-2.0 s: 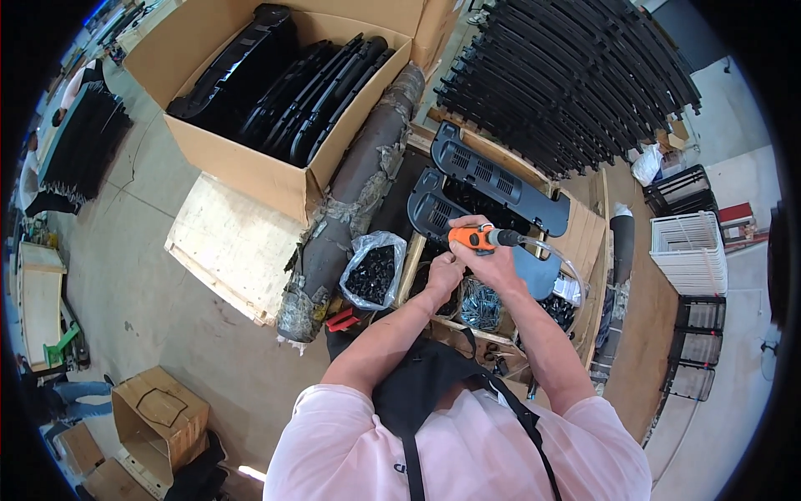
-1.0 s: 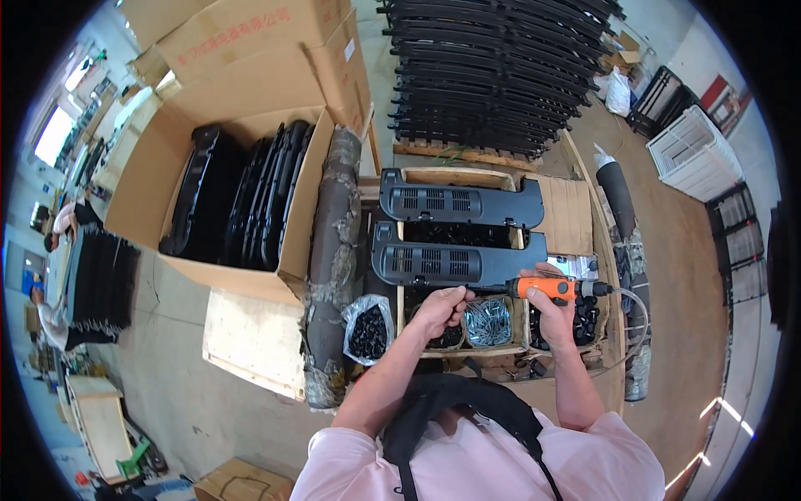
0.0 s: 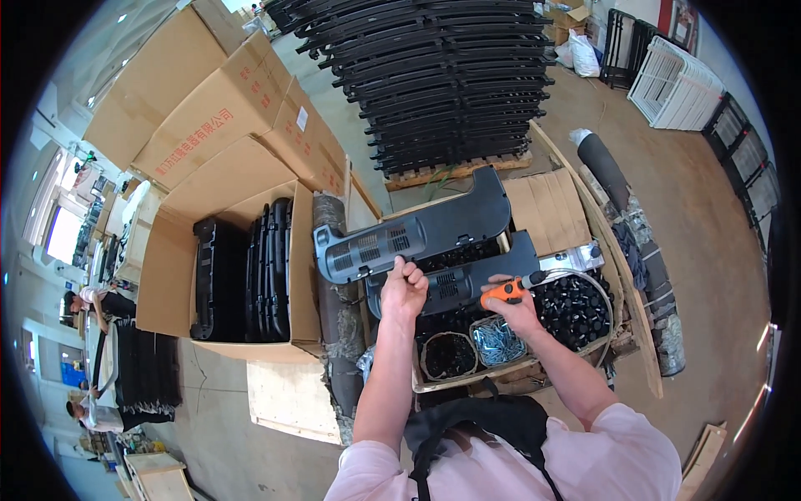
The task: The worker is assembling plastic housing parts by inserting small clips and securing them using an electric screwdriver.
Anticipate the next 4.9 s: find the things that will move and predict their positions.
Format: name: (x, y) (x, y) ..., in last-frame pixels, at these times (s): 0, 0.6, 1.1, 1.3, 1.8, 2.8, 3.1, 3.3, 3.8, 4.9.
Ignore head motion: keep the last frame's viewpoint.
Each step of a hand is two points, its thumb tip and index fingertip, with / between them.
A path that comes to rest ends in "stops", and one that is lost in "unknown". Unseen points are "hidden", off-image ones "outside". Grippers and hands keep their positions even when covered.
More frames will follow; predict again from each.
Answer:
orange powered screwdriver: (507, 293) (490, 253) (599, 298) (612, 308) (571, 317) (548, 331) (554, 337) (559, 329) (580, 322) (540, 318)
black vented plastic housing panel: (457, 284) (441, 250) stops
black vented plastic housing panel: (416, 235) (391, 327) (450, 313) stops
left hand: (394, 258)/(402, 268) (366, 356)/(374, 368) (429, 328)/(435, 338) (440, 324)/(446, 333) (460, 339)/(473, 341) (479, 319)/(489, 323) (486, 322)/(497, 323) (493, 323)/(507, 327) (498, 324)/(505, 334) (499, 321)/(500, 335)
right hand: (488, 302)/(491, 281) (470, 266)/(474, 247) (582, 301)/(588, 282) (599, 311)/(606, 291) (559, 324)/(564, 298) (534, 339)/(542, 311) (537, 344)/(544, 316) (544, 336)/(554, 307) (561, 327)/(570, 300) (524, 328)/(526, 308)

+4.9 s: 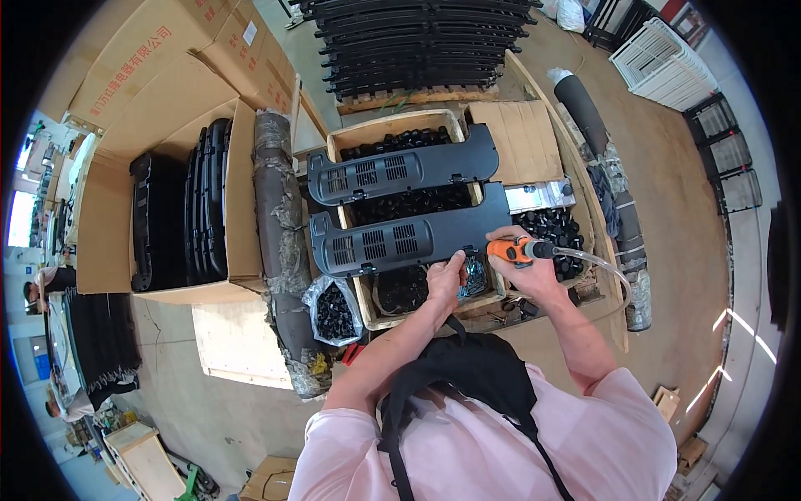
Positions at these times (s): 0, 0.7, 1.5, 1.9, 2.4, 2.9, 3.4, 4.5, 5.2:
orange powered screwdriver: (513, 250) (539, 249) (535, 258) (515, 272) (519, 284) (518, 265) (508, 259) (495, 253) (465, 252)
left hand: (462, 251)/(462, 266) (455, 258)/(462, 265) (453, 262)/(463, 267) (445, 261)/(459, 264) (449, 262)/(464, 261) (459, 266)/(474, 268) (446, 259)/(455, 262) (433, 265)/(442, 275) (397, 266)/(409, 266)
right hand: (494, 259)/(497, 237) (515, 257)/(521, 226) (519, 266)/(524, 235) (495, 280)/(502, 248) (495, 291)/(504, 258) (495, 273)/(504, 242) (487, 267)/(490, 237) (478, 266)/(470, 236) (448, 265)/(446, 232)

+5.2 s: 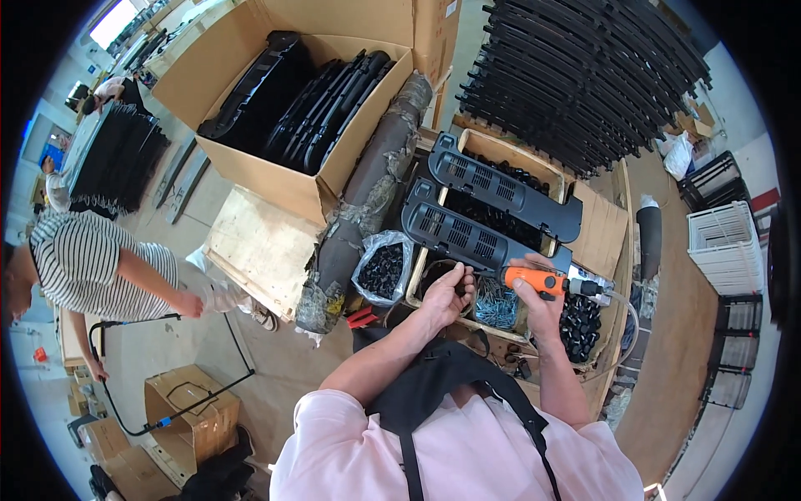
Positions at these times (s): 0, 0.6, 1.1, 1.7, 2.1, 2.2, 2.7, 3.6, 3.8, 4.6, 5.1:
orange powered screwdriver: (536, 281) (525, 279) (514, 269) (493, 256) (482, 251) (482, 250) (505, 252) (529, 269) (529, 271) (524, 276) (516, 274)
left hand: (461, 264)/(470, 271) (456, 261)/(468, 263) (453, 262)/(469, 263) (443, 247)/(457, 265) (444, 247)/(458, 265) (445, 247)/(459, 265) (452, 264)/(463, 265) (463, 270)/(470, 269) (461, 271)/(469, 269) (453, 261)/(464, 264) (450, 262)/(461, 264)
right hand: (519, 283)/(529, 258) (506, 281)/(518, 256) (493, 273)/(504, 247) (472, 262)/(480, 235) (462, 259)/(465, 235) (463, 259)/(465, 232) (482, 259)/(490, 229) (512, 273)/(521, 245) (512, 273)/(521, 245) (505, 279)/(516, 251) (498, 278)/(508, 249)

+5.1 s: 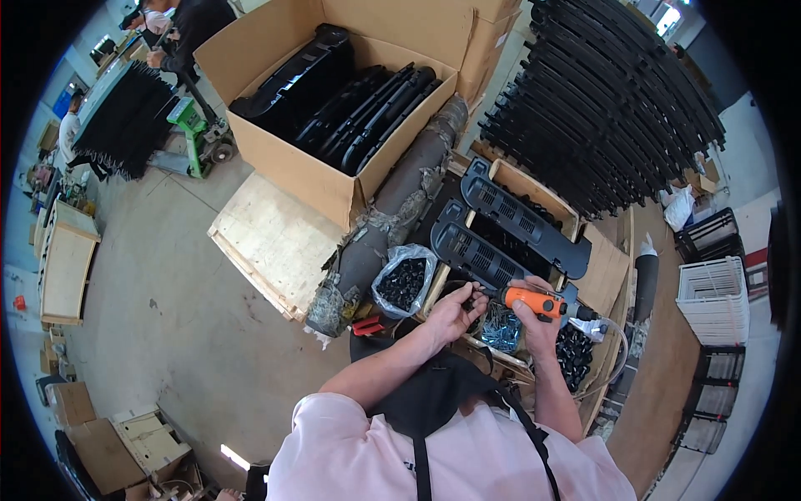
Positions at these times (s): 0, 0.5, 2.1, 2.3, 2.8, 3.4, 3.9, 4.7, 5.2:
orange powered screwdriver: (534, 302) (516, 276) (550, 314) (557, 379) (492, 399) (486, 380) (479, 377) (484, 383) (487, 381)
black vented plastic housing panel: (493, 264) (493, 264) (495, 271) (499, 274) (503, 279) (497, 276) (517, 272) (537, 228) (533, 229)
left hand: (467, 283)/(477, 287) (465, 281)/(473, 291) (475, 278)/(473, 294) (474, 281)/(467, 290) (484, 281)/(490, 286) (471, 277)/(473, 287) (486, 270)/(494, 276) (528, 249)/(537, 213) (510, 242)/(539, 209)
right hand: (518, 304)/(529, 278) (495, 279)/(507, 254) (534, 316)/(550, 288) (547, 377)/(561, 359) (499, 391)/(492, 389) (488, 375)/(482, 373) (483, 375)/(474, 374) (486, 387)/(479, 393) (489, 398)/(483, 402)

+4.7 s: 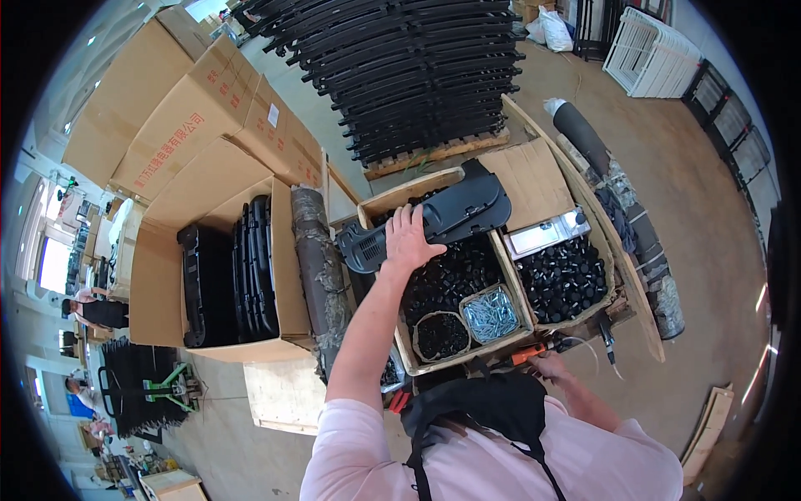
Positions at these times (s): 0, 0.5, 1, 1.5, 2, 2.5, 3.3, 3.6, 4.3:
black vented plastic housing panel: (438, 203) (438, 209) (428, 220) (388, 272) (376, 337) (360, 388) (236, 287) (192, 262) (239, 276)
black vented plastic housing panel: (432, 222) (433, 220) (419, 239) (362, 306) (342, 381) (313, 417) (196, 326) (165, 289) (222, 286)
left hand: (443, 243)/(421, 210) (429, 251)/(424, 201) (429, 260)/(424, 208) (404, 328)/(357, 280) (386, 382)/(361, 329) (350, 404)/(334, 353) (273, 315)/(247, 285) (214, 271)/(196, 250) (245, 271)/(247, 264)
right hand: (530, 358)/(531, 366) (542, 363)/(541, 368) (535, 340)/(536, 343) (496, 343)/(494, 340) (444, 362)/(420, 344) (415, 378)/(389, 359) (280, 346)/(285, 311) (288, 350)/(286, 311) (397, 370)/(409, 350)

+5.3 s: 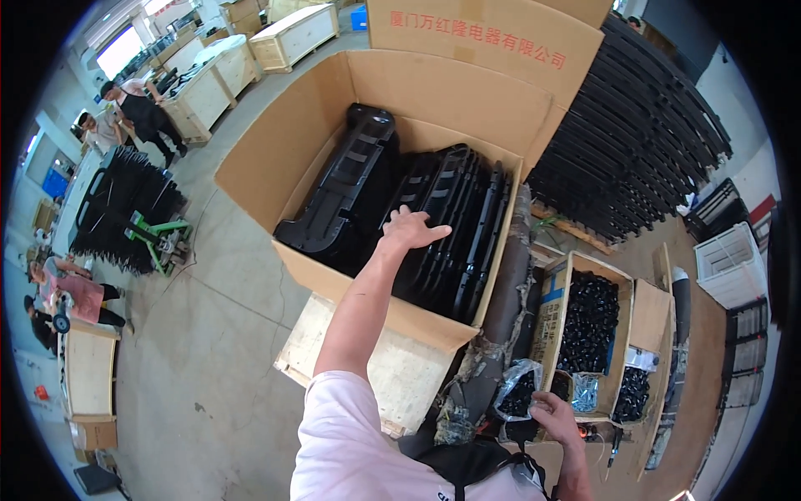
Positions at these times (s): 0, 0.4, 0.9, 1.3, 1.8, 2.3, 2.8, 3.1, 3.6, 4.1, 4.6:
black vented plastic housing panel: (344, 179) (339, 177) (336, 171) (339, 173) (336, 152) (440, 260) (596, 358) (616, 369) (613, 330) (587, 326) (581, 344)
black vented plastic housing panel: hidden hidden (341, 176) (344, 178) (343, 156) (459, 263) (608, 361) (627, 373) (616, 337) (587, 341) (603, 299)
left hand: (443, 232)/(417, 216) (358, 192)/(326, 168) (353, 194)/(324, 169) (351, 203)/(324, 170) (351, 183)/(320, 154) (467, 355)/(446, 278) (594, 408)/(581, 368) (618, 408)/(604, 373) (570, 406)/(563, 384) (570, 408)/(562, 396) (568, 408)/(562, 397)
right hand: (530, 412)/(534, 396) (529, 415)/(533, 400) (528, 412)/(532, 395) (528, 418)/(533, 401) (528, 416)/(532, 399) (542, 378)/(541, 334) (606, 410)/(602, 348) (628, 407)/(622, 354) (618, 361)/(621, 318) (595, 350)/(589, 311) (589, 351)/(592, 320)

